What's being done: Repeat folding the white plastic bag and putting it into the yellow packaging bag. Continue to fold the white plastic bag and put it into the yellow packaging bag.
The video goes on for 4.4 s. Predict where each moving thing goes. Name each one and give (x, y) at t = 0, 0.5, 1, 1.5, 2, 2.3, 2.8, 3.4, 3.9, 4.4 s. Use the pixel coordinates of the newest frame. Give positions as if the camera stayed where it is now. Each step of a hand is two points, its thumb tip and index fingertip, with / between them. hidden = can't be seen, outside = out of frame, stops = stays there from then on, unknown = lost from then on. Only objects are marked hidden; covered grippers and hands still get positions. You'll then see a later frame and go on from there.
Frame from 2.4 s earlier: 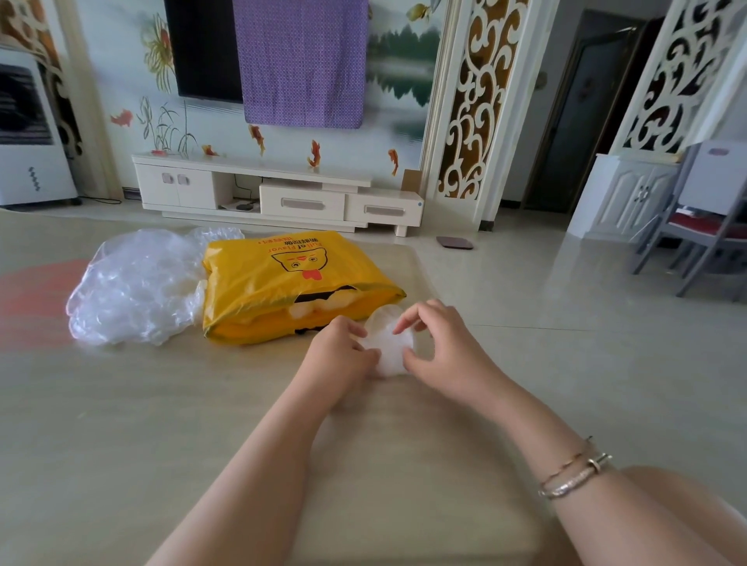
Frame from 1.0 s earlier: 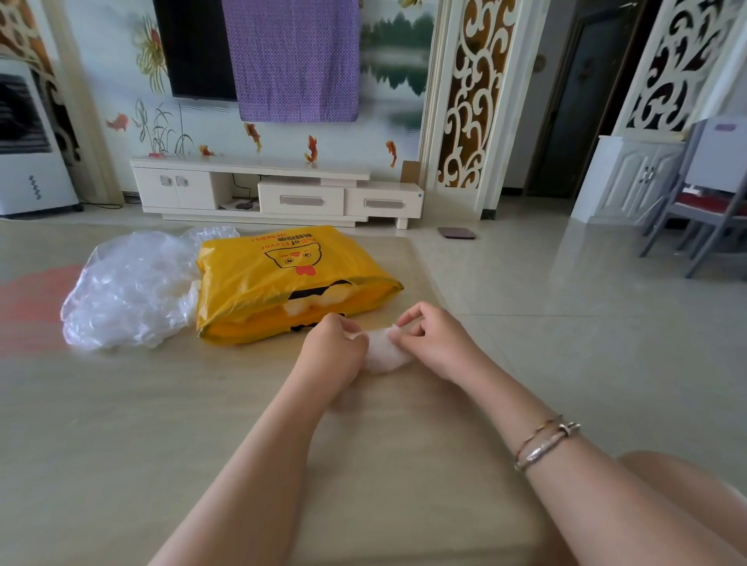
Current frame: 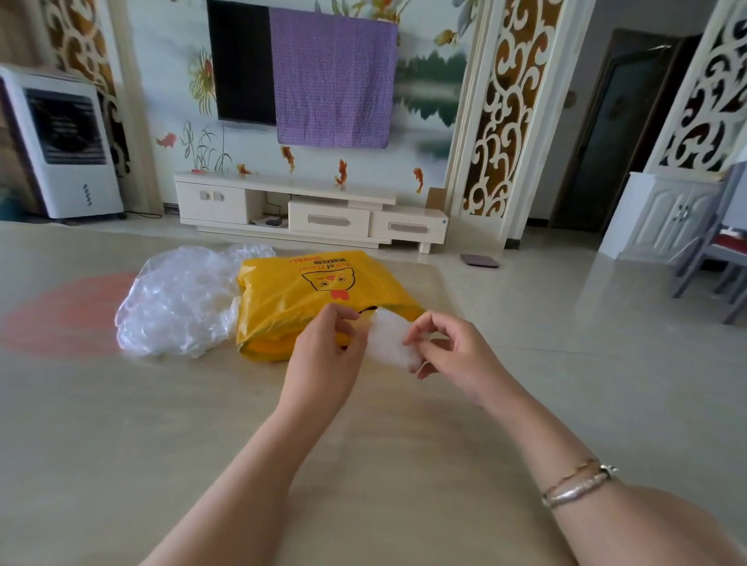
white plastic bag: (390, 340) (276, 329) hidden hidden hidden hidden hidden hidden hidden hidden
white plastic bag: hidden hidden hidden hidden hidden (190, 321) (330, 300) (407, 321) (450, 356) (425, 375)
left hand: (364, 323)/(360, 315) (249, 327)/(251, 323) (245, 343)/(262, 321) (164, 339)/(179, 312) (104, 355)/(99, 320) (106, 348)/(104, 311) (315, 302)/(314, 291) (396, 320)/(401, 325) (381, 314)/(399, 326) (409, 324)/(403, 330)
right hand: (421, 340)/(410, 345) (287, 340)/(276, 332) (273, 348)/(271, 354) (283, 329)/(264, 343) (185, 338)/(181, 330) (197, 305)/(182, 293) (351, 307)/(336, 298) (410, 329)/(412, 331) (469, 307)/(462, 314) (460, 324)/(449, 360)

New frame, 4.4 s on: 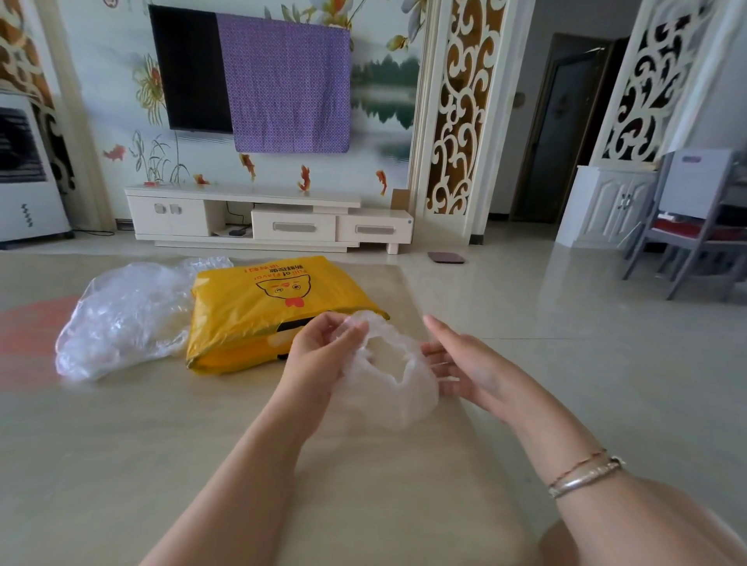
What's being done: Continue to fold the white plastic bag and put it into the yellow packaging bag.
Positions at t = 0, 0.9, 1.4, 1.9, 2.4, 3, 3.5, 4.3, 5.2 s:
white plastic bag: (385, 371) (384, 360) (377, 356) (393, 365) (389, 372) (380, 363) (379, 376) (381, 359) (371, 366)
left hand: (367, 323)/(361, 329) (333, 334)/(330, 346) (322, 352)/(316, 330) (370, 361)/(372, 338) (371, 374)/(360, 339) (359, 381)/(365, 360) (326, 349)/(327, 353) (318, 325)/(318, 324) (363, 353)/(350, 326)
right hand: (417, 319)/(410, 355) (433, 327)/(438, 330) (429, 338)/(442, 327) (412, 342)/(406, 326) (391, 390)/(391, 339) (418, 350)/(416, 358) (429, 348)/(424, 358) (416, 335)/(435, 341) (379, 399)/(374, 367)

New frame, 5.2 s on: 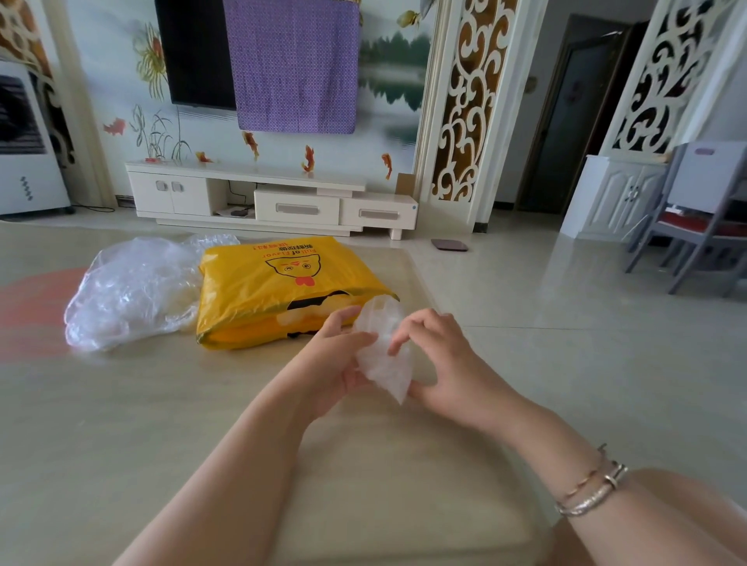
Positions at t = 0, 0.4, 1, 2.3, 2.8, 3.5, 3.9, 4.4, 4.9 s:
white plastic bag: (384, 347) (394, 351) (395, 344) (391, 356) (394, 359) (273, 326) hidden hidden hidden
left hand: (376, 333)/(363, 306) (381, 336)/(391, 346) (380, 352)/(369, 338) (378, 338)/(378, 324) (379, 344)/(385, 343) (211, 332)/(203, 321) (216, 323)/(213, 323) (203, 333)/(216, 323) (66, 338)/(70, 305)
right hand: (392, 379)/(388, 347) (404, 372)/(408, 375) (409, 336)/(419, 327) (393, 343)/(406, 333) (388, 348)/(401, 344) (300, 326)/(296, 320) (239, 325)/(239, 332) (267, 340)/(245, 320) (175, 302)/(158, 306)

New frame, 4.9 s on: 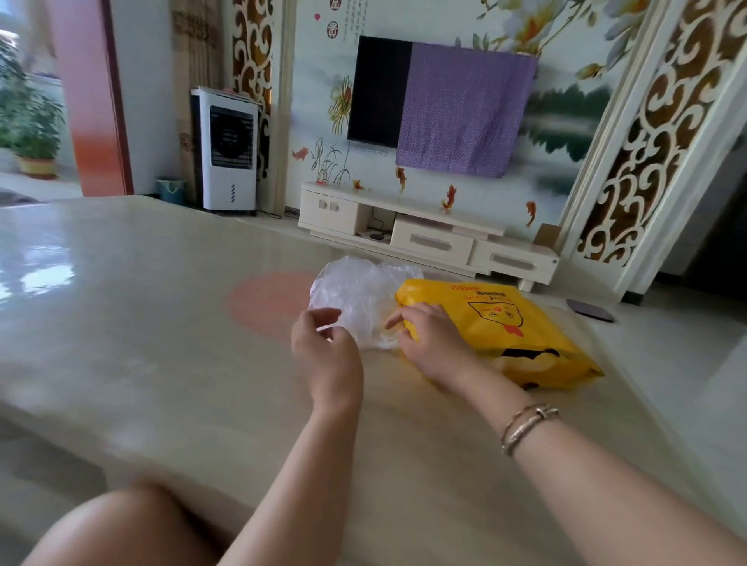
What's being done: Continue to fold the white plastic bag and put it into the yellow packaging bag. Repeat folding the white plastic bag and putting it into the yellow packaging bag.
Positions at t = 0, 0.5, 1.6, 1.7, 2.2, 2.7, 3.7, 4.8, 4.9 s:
white plastic bag: hidden (394, 292) (609, 393) (604, 395) (656, 423) (674, 466) (618, 425) (643, 465) (641, 467)
left hand: (329, 337)/(336, 311) (342, 331)/(355, 309) (609, 400)/(620, 406) (606, 400)/(608, 404) (587, 376)/(591, 386) (630, 392)/(641, 412) (560, 370)/(555, 390) (617, 448)/(596, 416) (616, 449)/(589, 417)
right hand: (399, 326)/(382, 325) (435, 305)/(409, 294) (610, 393)/(606, 392) (611, 398)/(604, 401) (706, 412)/(691, 403) (684, 392)/(683, 411) (656, 417)/(657, 438) (679, 513)/(656, 462) (681, 515)/(660, 462)

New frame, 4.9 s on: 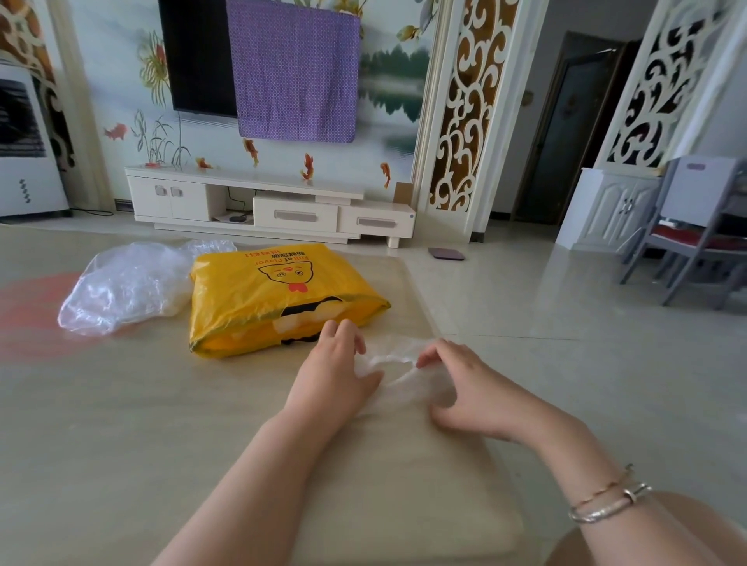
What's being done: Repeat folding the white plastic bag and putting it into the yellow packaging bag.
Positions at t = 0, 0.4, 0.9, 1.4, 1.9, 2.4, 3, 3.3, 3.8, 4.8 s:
white plastic bag: (403, 376) (404, 355) (393, 354) (380, 363) (397, 394) (380, 357) (385, 366) (384, 360) (373, 354) (380, 347)
left hand: (386, 367)/(363, 347) (390, 383)/(371, 366) (354, 331)/(348, 350) (327, 341)/(321, 336) (392, 305)/(399, 315) (363, 328)/(360, 319) (371, 342)/(368, 335) (371, 321)/(368, 357) (370, 356)/(352, 338) (366, 350)/(366, 357)
right hand: (430, 404)/(417, 367) (433, 347)/(423, 366) (428, 333)/(434, 352) (415, 341)/(432, 349) (429, 321)/(454, 328) (409, 367)/(398, 317) (393, 387)/(393, 386) (383, 355)/(404, 360) (385, 354)/(373, 342) (391, 344)/(400, 338)

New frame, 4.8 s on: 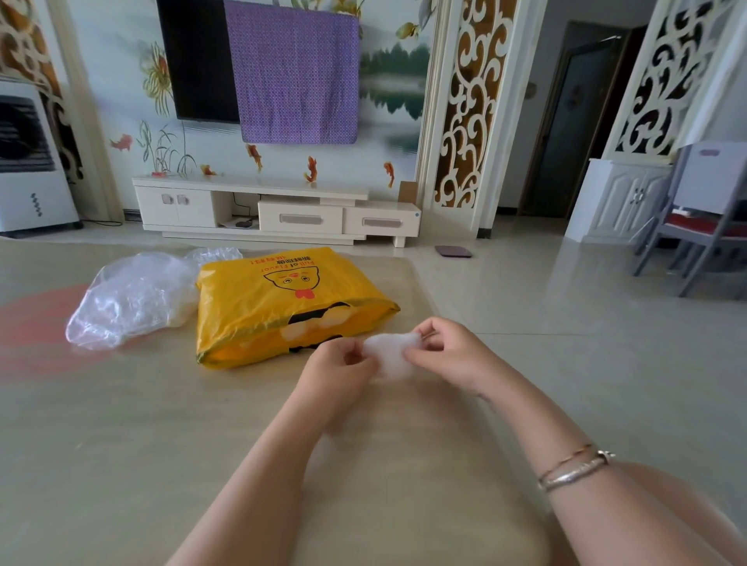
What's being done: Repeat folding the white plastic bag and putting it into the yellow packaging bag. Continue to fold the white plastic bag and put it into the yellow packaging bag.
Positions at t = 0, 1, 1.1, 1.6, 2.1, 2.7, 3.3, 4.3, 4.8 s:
white plastic bag: (390, 354) (367, 333) (348, 332) hidden hidden hidden hidden hidden hidden
white plastic bag: hidden hidden hidden hidden hidden hidden (133, 322) (365, 302) (382, 323)
left hand: (376, 357)/(376, 364) (335, 325)/(329, 323) (284, 331)/(282, 317) (209, 333)/(210, 327) (201, 355)/(221, 336) (51, 350)/(81, 330) (44, 360)/(65, 339) (371, 296)/(366, 291) (353, 313)/(364, 320)
right hand: (402, 350)/(411, 343) (390, 330)/(395, 320) (380, 332)/(368, 334) (233, 342)/(232, 338) (258, 359)/(248, 356) (192, 313)/(176, 317) (152, 311)/(147, 308) (381, 309)/(368, 312) (416, 316)/(402, 324)

